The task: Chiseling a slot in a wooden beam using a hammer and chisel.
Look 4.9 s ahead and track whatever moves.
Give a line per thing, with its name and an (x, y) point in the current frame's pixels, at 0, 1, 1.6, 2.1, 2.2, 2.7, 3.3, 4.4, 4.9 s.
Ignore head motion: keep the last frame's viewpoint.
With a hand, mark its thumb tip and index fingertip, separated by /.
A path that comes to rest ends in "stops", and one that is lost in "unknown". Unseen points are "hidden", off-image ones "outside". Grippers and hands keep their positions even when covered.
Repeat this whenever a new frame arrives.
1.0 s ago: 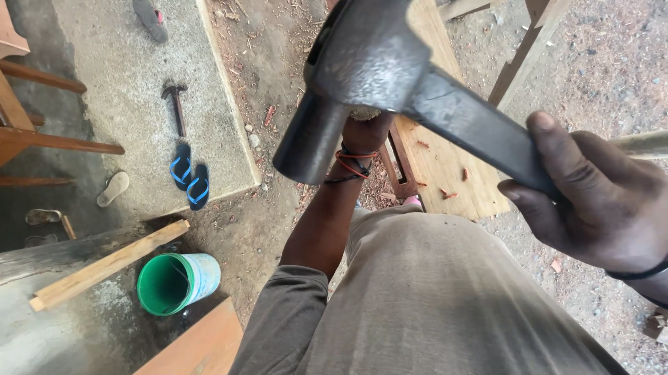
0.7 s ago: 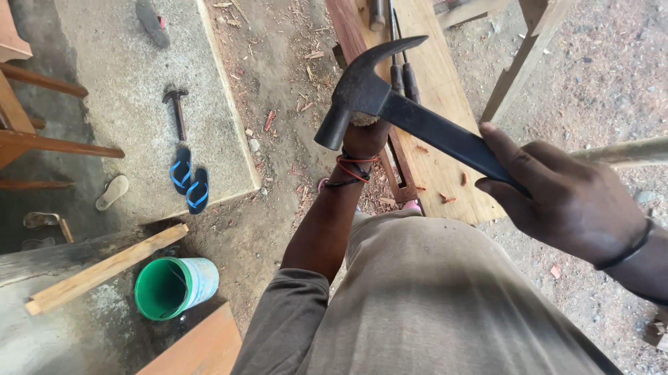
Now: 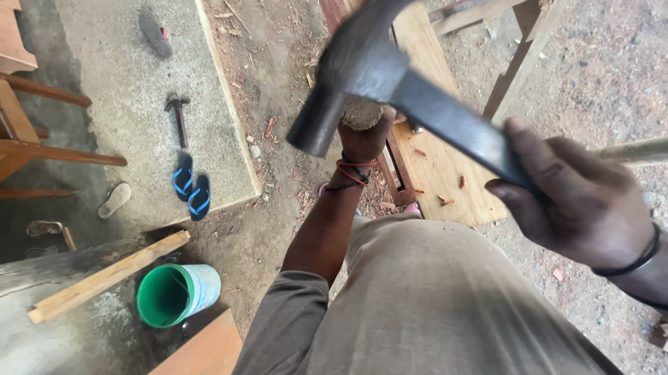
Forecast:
claw hammer with black handle: (423, 104) (479, 107) (489, 104) (476, 105) (464, 107) (419, 124) (428, 111) (421, 118) (449, 103)
chisel with frayed wooden handle: (361, 112) (354, 123) (347, 115) (349, 110) (344, 113) (360, 124) (360, 117) (362, 114) (373, 129)
left hand: (391, 114)/(370, 91) (387, 123)/(382, 116) (380, 112)/(371, 107) (383, 109)/(377, 97) (383, 112)/(377, 98) (387, 111)/(370, 90) (389, 115)/(370, 94) (390, 111)/(378, 94) (382, 106)/(376, 93)
right hand: (488, 192)/(500, 128) (516, 190)/(531, 134) (522, 186)/(540, 128) (515, 191)/(534, 130) (510, 192)/(529, 129) (483, 204)/(482, 140) (491, 194)/(501, 130) (480, 187)/(481, 129) (497, 189)/(504, 132)

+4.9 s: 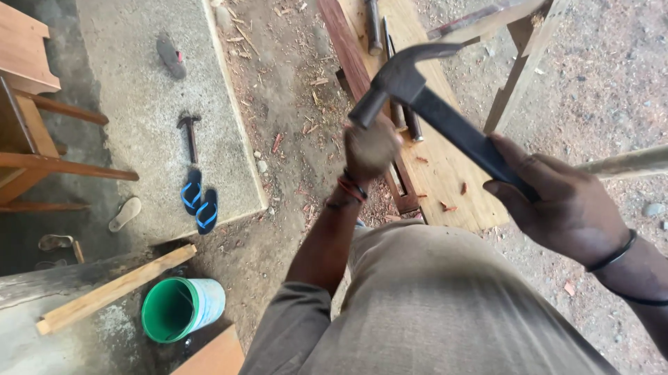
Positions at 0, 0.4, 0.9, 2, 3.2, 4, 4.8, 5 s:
claw hammer with black handle: (440, 117) (451, 112) (435, 116) (414, 138) (414, 128) (410, 136) stops
chisel with frayed wooden handle: (374, 144) (346, 118) (351, 128) (354, 140) (349, 135) (350, 142) (353, 143) (357, 146)
left hand: (381, 122)/(376, 110) (380, 117)/(375, 113) (383, 120)/(375, 114) (381, 129)/(368, 112) (376, 129)/(364, 110) (380, 132)/(369, 115) (386, 134)/(373, 120) (388, 136)/(377, 122)
right hand: (489, 197)/(492, 142) (495, 188)/(506, 131) (488, 196)/(492, 135) (475, 208)/(469, 152) (477, 210)/(473, 140) (481, 212)/(473, 153) stops

